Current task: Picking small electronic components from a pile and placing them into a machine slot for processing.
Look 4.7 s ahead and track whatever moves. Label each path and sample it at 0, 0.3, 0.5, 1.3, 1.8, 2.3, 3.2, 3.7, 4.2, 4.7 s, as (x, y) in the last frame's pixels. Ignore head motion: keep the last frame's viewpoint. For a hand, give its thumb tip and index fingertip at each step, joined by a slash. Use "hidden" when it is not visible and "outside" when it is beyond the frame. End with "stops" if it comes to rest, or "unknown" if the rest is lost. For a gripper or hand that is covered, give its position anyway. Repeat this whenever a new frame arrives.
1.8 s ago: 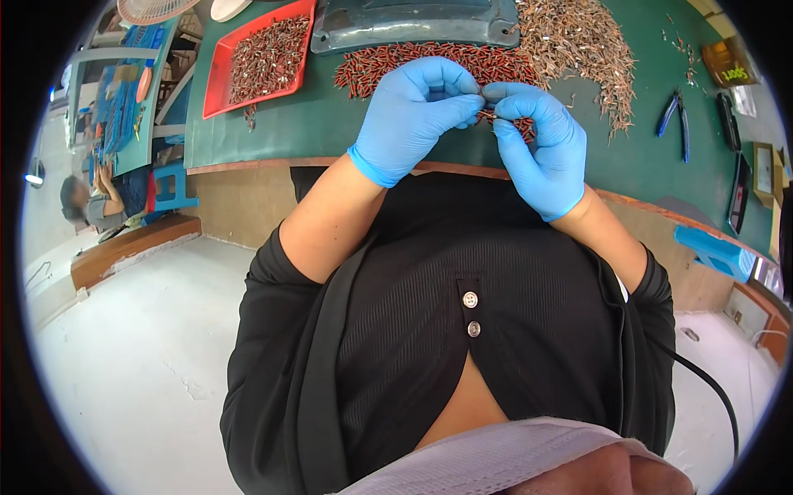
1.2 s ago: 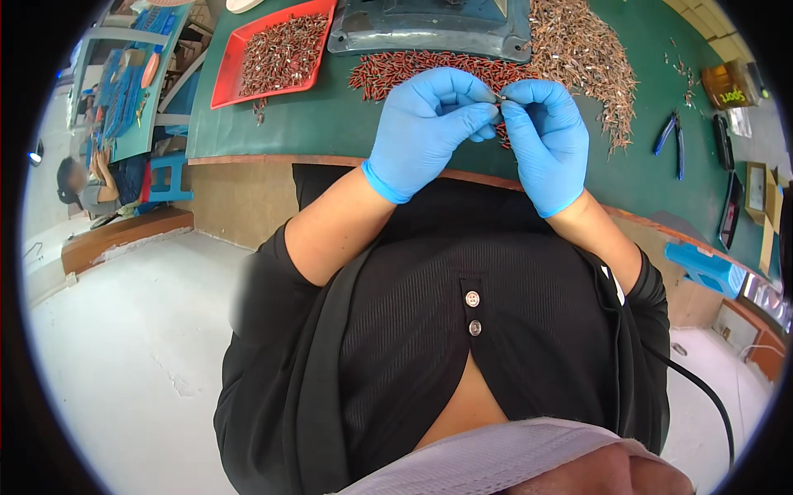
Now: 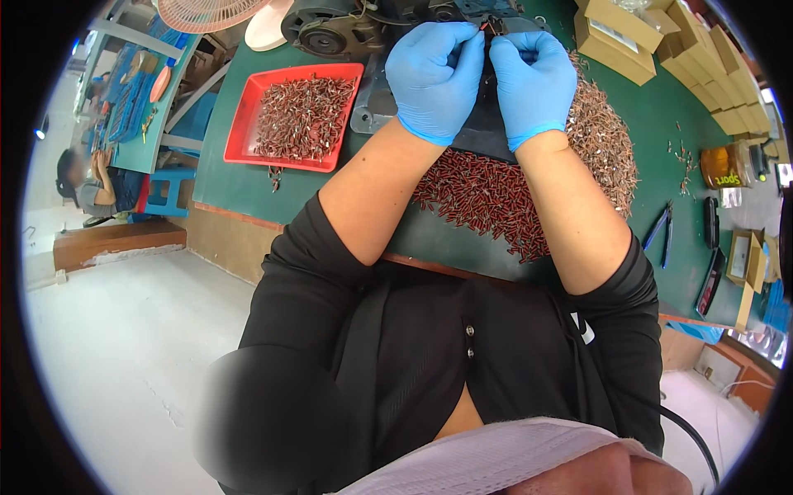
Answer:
small red cylindrical component: (483, 26) (485, 21) (485, 21) (467, 86) (411, 140) (358, 198) (545, 281) hidden hidden hidden
thin metal terminal pin: (492, 31) (492, 25) (489, 36) (473, 87) (418, 137) (365, 192) hidden hidden hidden hidden
thin metal terminal pin: hidden hidden hidden hidden hidden (571, 262) (549, 277) (556, 268) (568, 263) (550, 280)
left hand: (477, 39)/(475, 37) (480, 36)/(477, 34) (480, 36)/(477, 33) (452, 92)/(446, 86) (351, 163)/(348, 161) (348, 209)/(347, 205) (535, 291)/(542, 280) (536, 274)/(538, 269) (532, 268)/(529, 263) (544, 272)/(545, 264)

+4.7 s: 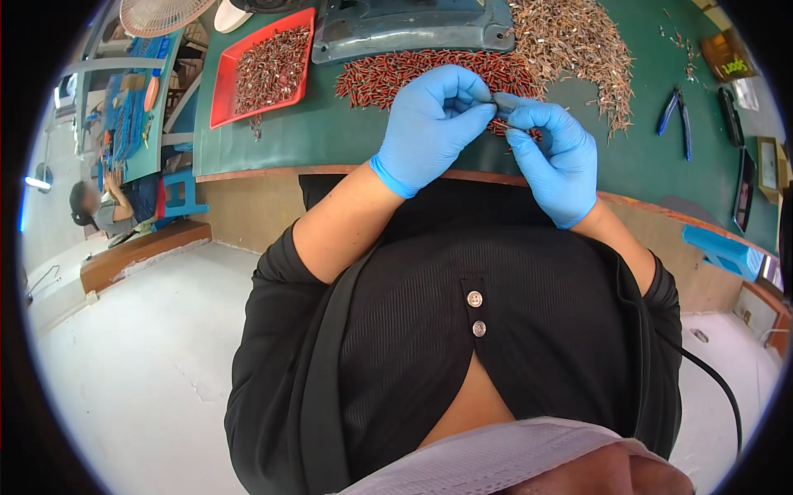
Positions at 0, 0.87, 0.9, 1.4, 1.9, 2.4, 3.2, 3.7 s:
small red cylindrical component: (493, 103) (454, 91) (451, 89) outside outside outside outside outside
thin metal terminal pin: (504, 124) (458, 83) (455, 80) outside outside outside outside outside
left hand: (491, 111)/(489, 102) (450, 104)/(448, 91) (445, 100)/(443, 87) outside outside outside outside outside
right hand: (515, 136)/(510, 121) (467, 94)/(465, 78) (464, 90)/(462, 75) outside outside outside outside outside

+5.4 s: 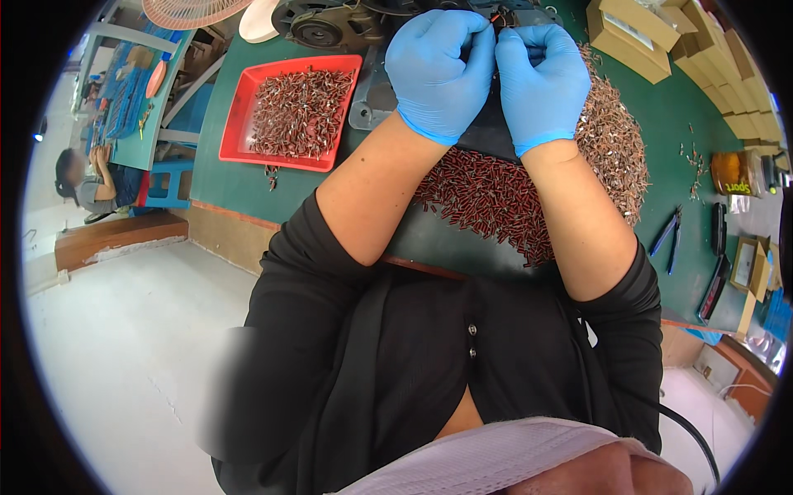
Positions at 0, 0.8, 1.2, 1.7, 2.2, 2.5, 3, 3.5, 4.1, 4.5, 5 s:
small red cylindrical component: (494, 17) (496, 18) (500, 20) (498, 22) (456, 146) hidden hidden hidden hidden hidden hidden
thin metal terminal pin: (504, 22) (503, 22) (508, 23) (505, 24) (467, 140) hidden hidden hidden hidden hidden hidden
thin metal terminal pin: hidden hidden hidden hidden hidden hidden hidden (584, 253) (556, 318) (571, 298) (624, 268)
left hand: (494, 30)/(493, 29) (493, 29)/(494, 26) (490, 35)/(487, 32) (486, 35)/(481, 34) (442, 161)/(435, 158) (317, 155)/(313, 153) (408, 201)/(403, 188) (472, 239)/(474, 230) (544, 321)/(552, 311) (559, 308)/(562, 300) (590, 289)/(590, 286)
right hand: (506, 36)/(513, 39) (504, 37)/(510, 37) (505, 39)/(511, 40) (508, 45)/(512, 48) (594, 221)/(587, 210) (609, 268)/(609, 259) (589, 273)/(590, 265) (597, 259)/(599, 249) (565, 323)/(560, 308) (575, 304)/(577, 293) (624, 276)/(629, 271)

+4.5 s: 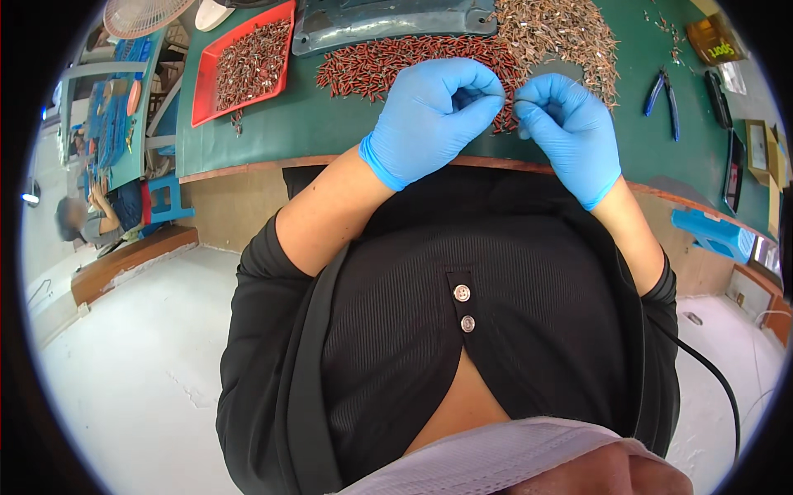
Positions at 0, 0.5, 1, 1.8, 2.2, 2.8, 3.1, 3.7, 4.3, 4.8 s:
small red cylindrical component: hidden hidden (570, 102) (460, 52) (417, 42) outside outside outside outside hidden
thin metal terminal pin: (514, 101) (585, 79) (588, 75) (476, 56) (420, 27) outside outside outside outside hidden
left hand: (494, 103)/(494, 96) (550, 107)/(548, 105) (558, 101)/(552, 94) (453, 59)/(453, 42) (409, 53)/(404, 42) outside outside outside outside (280, 44)/(274, 40)
right hand: (523, 107)/(519, 94) (590, 89)/(593, 82) (595, 88)/(598, 80) (485, 62)/(482, 49) (430, 32)/(427, 21) outside outside outside outside (581, 74)/(579, 66)

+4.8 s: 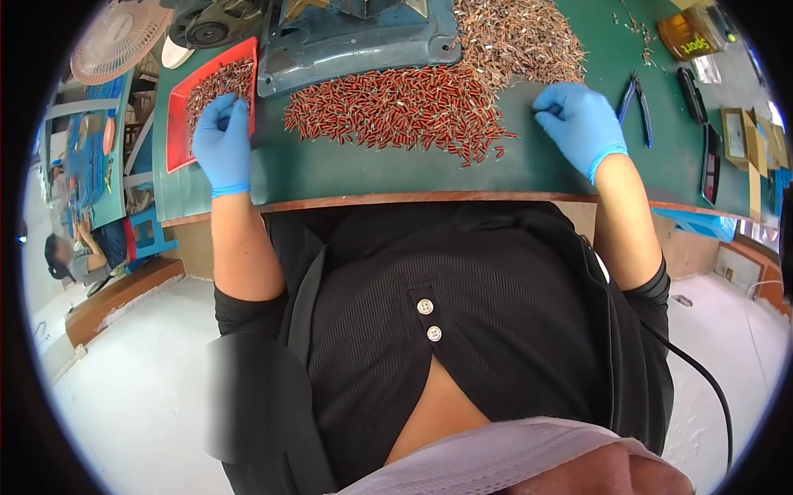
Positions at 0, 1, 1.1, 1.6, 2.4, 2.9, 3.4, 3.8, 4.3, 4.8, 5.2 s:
small red cylindrical component: hidden hidden hidden hidden (491, 132) (459, 128) (430, 136) (386, 115) (341, 80) outside outside
thin metal terminal pin: hidden (536, 115) (540, 118) (559, 120) (496, 138) (480, 138) (435, 126) (389, 103) (346, 62) outside outside
left hand: (239, 104)/(234, 98) (482, 144)/(480, 138) (501, 146)/(499, 142) (520, 130)/(525, 126) (480, 137)/(489, 117) (456, 142)/(455, 118) (421, 152)/(421, 134) (383, 133)/(376, 114) (339, 94)/(332, 85) outside outside
right hand: (550, 114)/(548, 105) (538, 125)/(534, 113) (545, 127)/(540, 111) (563, 129)/(562, 119) (506, 145)/(500, 130) (478, 146)/(475, 136) (440, 134)/(437, 120) (398, 116)/(398, 105) (355, 69)/(353, 61) outside outside

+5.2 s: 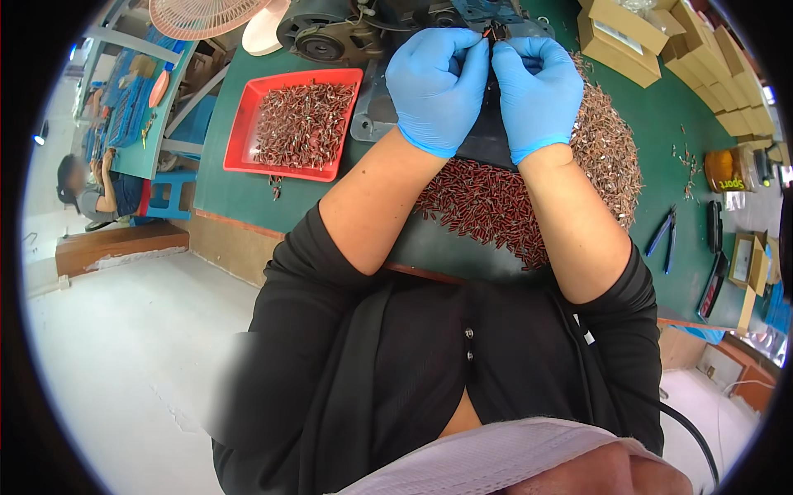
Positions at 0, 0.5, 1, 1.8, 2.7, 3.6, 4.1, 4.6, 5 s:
small red cylindrical component: (487, 32) (489, 34) (440, 84) hidden hidden hidden hidden hidden hidden
thin metal terminal pin: (494, 36) (495, 36) (446, 84) hidden hidden hidden hidden hidden hidden
thin metal terminal pin: hidden hidden hidden (607, 226) (578, 267) (559, 267) (573, 243) (579, 246) (545, 283)
small red cylindrical component: hidden hidden hidden hidden hidden hidden hidden (528, 256) (544, 266)
left hand: (482, 45)/(477, 39) (484, 46)/(477, 43) (425, 98)/(417, 94) (450, 184)/(448, 176) (562, 278)/(563, 259) (550, 277)/(554, 266) (522, 271)/(520, 265) (521, 259)/(523, 253) (537, 274)/(541, 260)
right hand: (498, 49)/(503, 50) (498, 49)/(503, 51) (576, 145)/(575, 135) (611, 229)/(613, 224) (575, 276)/(581, 269) (561, 275)/(561, 266) (573, 249)/(576, 241) (576, 255)/(578, 247) (551, 290)/(554, 284)

